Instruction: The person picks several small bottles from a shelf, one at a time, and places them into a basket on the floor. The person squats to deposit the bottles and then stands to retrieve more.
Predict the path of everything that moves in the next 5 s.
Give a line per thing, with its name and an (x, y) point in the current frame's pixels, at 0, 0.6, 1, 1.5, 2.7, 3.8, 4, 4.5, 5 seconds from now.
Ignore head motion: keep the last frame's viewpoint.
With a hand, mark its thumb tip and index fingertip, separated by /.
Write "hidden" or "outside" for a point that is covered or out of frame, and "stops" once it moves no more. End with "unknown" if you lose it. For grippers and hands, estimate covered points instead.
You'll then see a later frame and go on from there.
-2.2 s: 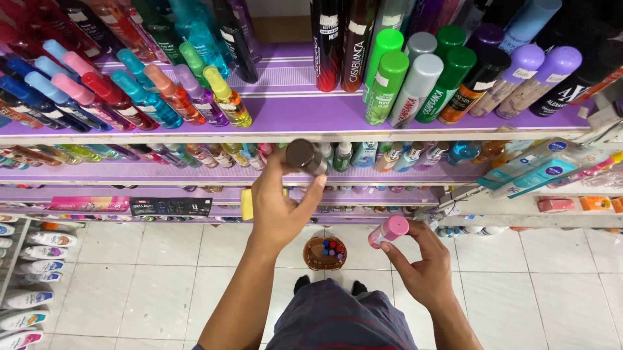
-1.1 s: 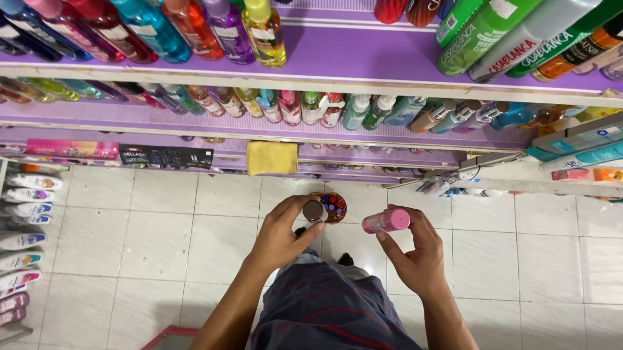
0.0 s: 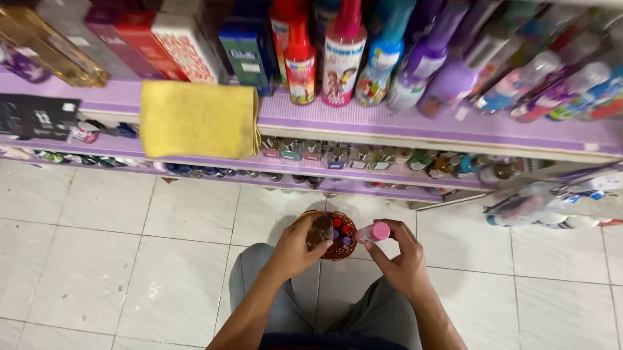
brown-capped spray bottle: (320, 229) (319, 224) (320, 234) (314, 232) (327, 253) (330, 256) (332, 254) (330, 281) hidden
pink spray bottle: (373, 232) (331, 243) (334, 238) (331, 246) hidden hidden hidden (351, 337) (351, 337)
left hand: (327, 243)/(324, 214) (324, 236)/(320, 216) (321, 241)/(320, 227) (317, 237)/(310, 229) (331, 260)/(319, 248) (332, 256)/(321, 235) (326, 252)/(318, 243) (319, 297)/(314, 269) outside/(274, 314)
right hand: (367, 245)/(374, 228) (344, 234)/(346, 220) (343, 236)/(345, 219) (337, 248)/(338, 234) (339, 249)/(338, 250) (332, 260)/(339, 252) (334, 262)/(334, 251) (344, 306)/(369, 277) outside/(545, 347)

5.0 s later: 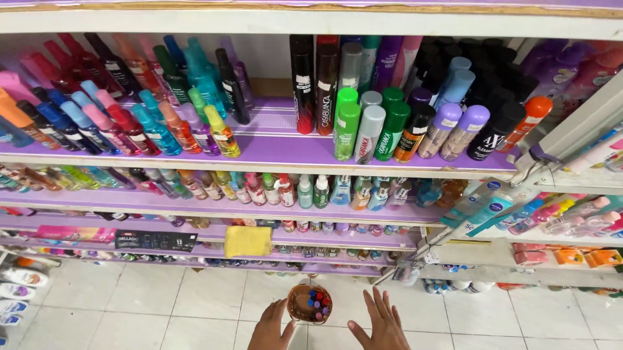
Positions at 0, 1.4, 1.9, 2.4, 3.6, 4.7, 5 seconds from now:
light green spray can: (346, 131) (346, 131) (346, 131) (362, 134) (372, 272) (388, 285) (390, 287)
left hand: (293, 324)/(285, 300) (293, 242)/(291, 216) (342, 151)/(329, 123) (357, 146)/(342, 125) (357, 281)/(355, 260) (345, 129)/(330, 106) (355, 119)/(337, 97)
right hand: (350, 322)/(367, 293) (337, 288)/(361, 250) (354, 279)/(372, 239) (357, 281)/(375, 243) (366, 280)/(378, 254) (382, 292)/(395, 271) (385, 292)/(400, 273)

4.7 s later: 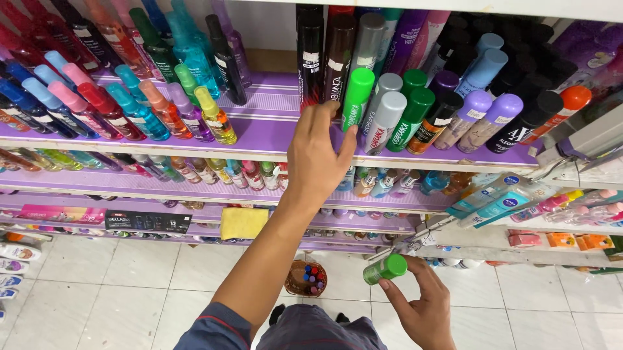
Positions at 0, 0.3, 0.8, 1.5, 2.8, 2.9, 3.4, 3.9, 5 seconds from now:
light green spray can: (385, 269) (387, 271) (388, 271) (358, 267) (327, 288) (338, 290) (366, 297) (342, 278) (328, 262)
neon green Casablanca spray can: (355, 99) (356, 98) (351, 101) (298, 184) (277, 275) (288, 278) (323, 290) (314, 275) (313, 263)
left hand: (350, 129)/(336, 105) (361, 117)/(342, 94) (356, 117)/(340, 98) (302, 203)/(288, 173) (279, 291)/(278, 264) (290, 294)/(288, 268) (325, 307)/(321, 281) (316, 289)/(313, 269) (314, 269)/(311, 257)
right hand: (381, 283)/(394, 264) (384, 284)/(398, 265) (386, 284)/(398, 266) (355, 281)/(366, 263) (325, 300)/(336, 282) (336, 303)/(347, 283) (365, 307)/(372, 290) (342, 288)/(349, 273) (328, 267)/(331, 258)

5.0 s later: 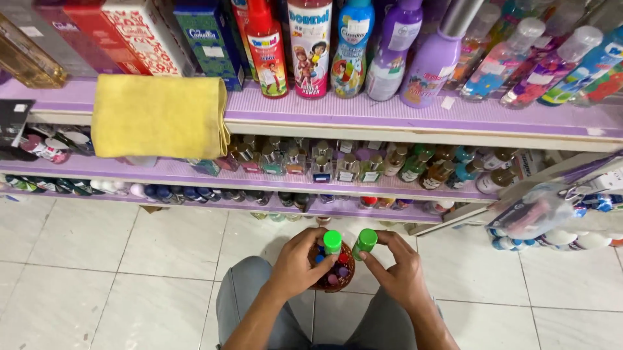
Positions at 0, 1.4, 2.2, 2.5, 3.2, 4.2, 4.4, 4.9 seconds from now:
light green spray can: (364, 244) (306, 267) (310, 281) (314, 287) (322, 298) (324, 300) (326, 323) (326, 323)
neon green Casablanca spray can: (332, 244) (265, 278) (299, 277) (307, 276) (313, 294) (320, 311) outside outside
left hand: (334, 258)/(329, 232) (307, 262)/(301, 249) (308, 268)/(299, 252) (306, 267)/(301, 252) (313, 271)/(309, 262) (312, 277)/(307, 255) (311, 286)/(306, 264) outside/(324, 309)
right hand: (362, 256)/(370, 237) (327, 268)/(330, 252) (320, 289)/(315, 271) (321, 290)/(314, 276) (331, 290)/(327, 285) (326, 286)/(329, 270) (327, 295)/(335, 267) outside/(386, 321)

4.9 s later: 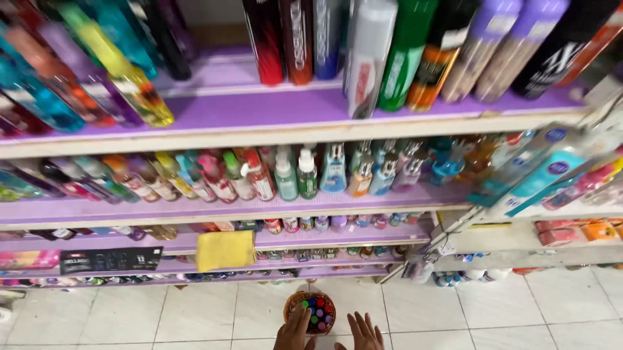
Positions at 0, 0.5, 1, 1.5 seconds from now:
left hand: (317, 336)/(309, 309) (319, 321)/(301, 275) (281, 327)/(262, 264) (263, 300)/(253, 235)
right hand: (333, 343)/(349, 314) (378, 325)/(400, 266) (366, 325)/(392, 253) (335, 323)/(373, 250)

